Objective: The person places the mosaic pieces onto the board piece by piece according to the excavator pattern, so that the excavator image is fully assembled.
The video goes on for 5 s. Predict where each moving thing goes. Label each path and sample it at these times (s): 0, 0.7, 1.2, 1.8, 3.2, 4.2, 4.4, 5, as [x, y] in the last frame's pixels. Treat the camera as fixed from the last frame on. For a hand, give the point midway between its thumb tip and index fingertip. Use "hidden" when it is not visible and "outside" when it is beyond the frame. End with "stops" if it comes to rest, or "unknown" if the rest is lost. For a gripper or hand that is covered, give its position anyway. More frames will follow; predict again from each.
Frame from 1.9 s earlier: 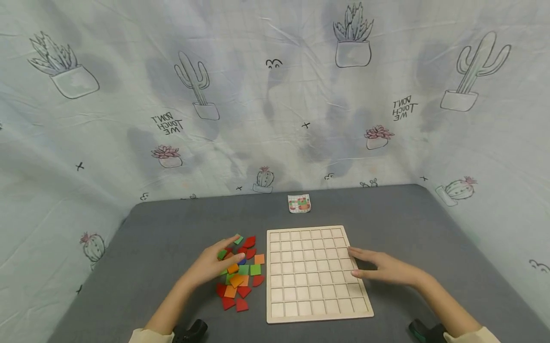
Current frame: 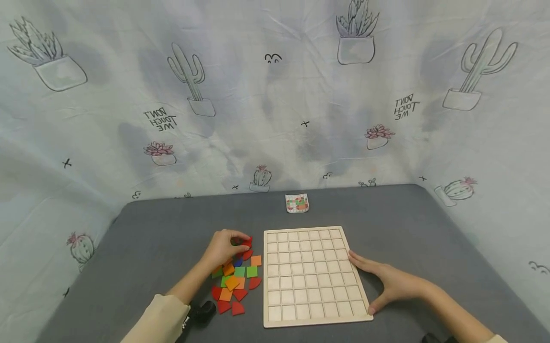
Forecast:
wooden grid board: [314, 274] [314, 274] [314, 274] [314, 272] [311, 260] stops
red quarter-circle tile: [247, 243] [248, 240] [248, 239] [253, 240] [273, 244] stops
left hand: [247, 246] [250, 243] [249, 240] [257, 240] [274, 245] [248, 230] [239, 230] [236, 237]
right hand: [358, 284] [359, 283] [359, 282] [357, 280] [351, 265] stops

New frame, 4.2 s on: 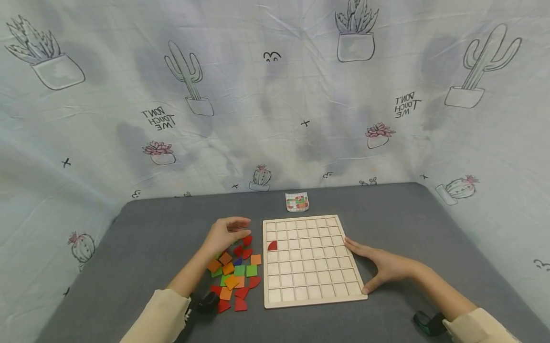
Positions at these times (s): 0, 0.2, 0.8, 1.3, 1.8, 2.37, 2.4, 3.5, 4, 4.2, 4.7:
green square tile: [232, 239] [232, 239] [233, 238] [234, 238] [236, 235] [252, 234] [254, 235] [282, 243] stops
left hand: [247, 230] [239, 230] [235, 237] [236, 238] [237, 234] [254, 234] [256, 235] [285, 245] [284, 244] [284, 239] [258, 234]

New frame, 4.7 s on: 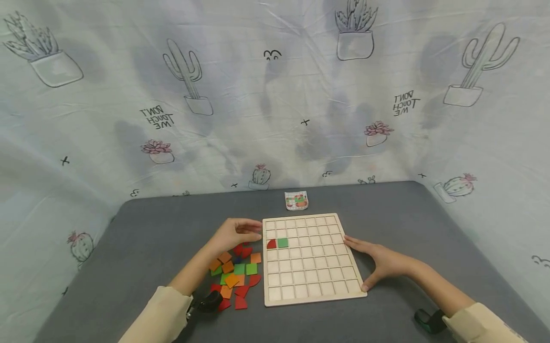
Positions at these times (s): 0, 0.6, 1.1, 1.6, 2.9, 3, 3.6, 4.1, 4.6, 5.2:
orange square tile: [224, 257] [224, 257] [224, 257] [226, 254] [231, 247] [231, 247] [253, 243] [285, 240] [293, 242] [293, 240]
left hand: [258, 233] [228, 254] [228, 259] [230, 254] [233, 247] [233, 246] [255, 243] [286, 242] [295, 244] [296, 242]

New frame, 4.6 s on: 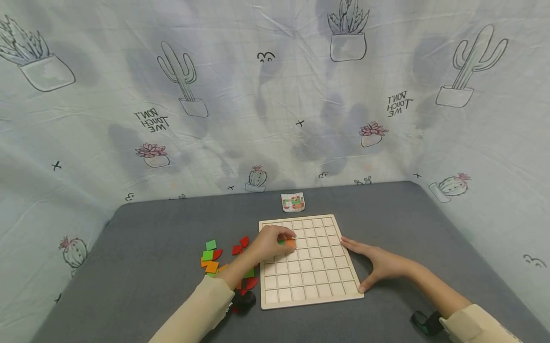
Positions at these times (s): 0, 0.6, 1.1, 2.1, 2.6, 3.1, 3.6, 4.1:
left hand: [293, 246] [293, 244] [290, 237] [241, 244] [238, 248] stops

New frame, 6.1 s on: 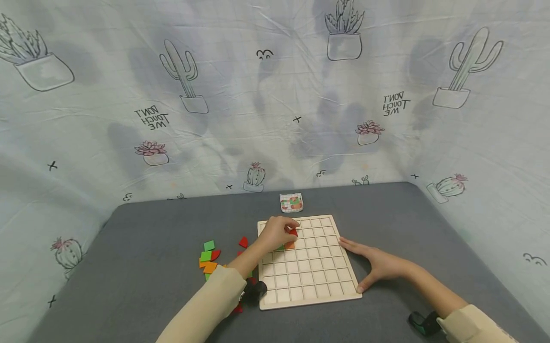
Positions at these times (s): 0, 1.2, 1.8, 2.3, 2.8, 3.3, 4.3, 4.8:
orange square tile: [251, 259] [251, 259] [251, 259] [251, 259] [251, 259] [250, 260] [248, 251] [247, 246]
left hand: [296, 234] [302, 234] [295, 230] [256, 236] [254, 259] [253, 263] [248, 252] [248, 247]

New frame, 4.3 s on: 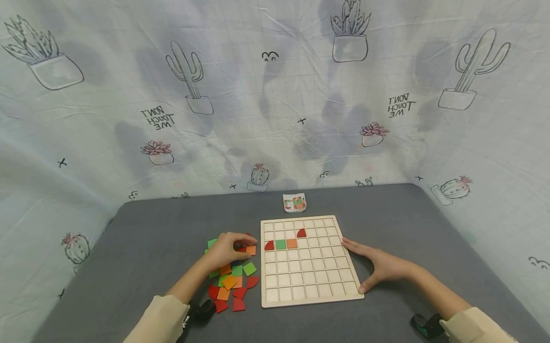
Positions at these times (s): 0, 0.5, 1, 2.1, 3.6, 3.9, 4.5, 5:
orange square tile: [251, 250] [250, 245] [260, 240] [311, 231] stops
left hand: [251, 252] [251, 247] [261, 241] [315, 232] [274, 223] [253, 226] [243, 238] [242, 242]

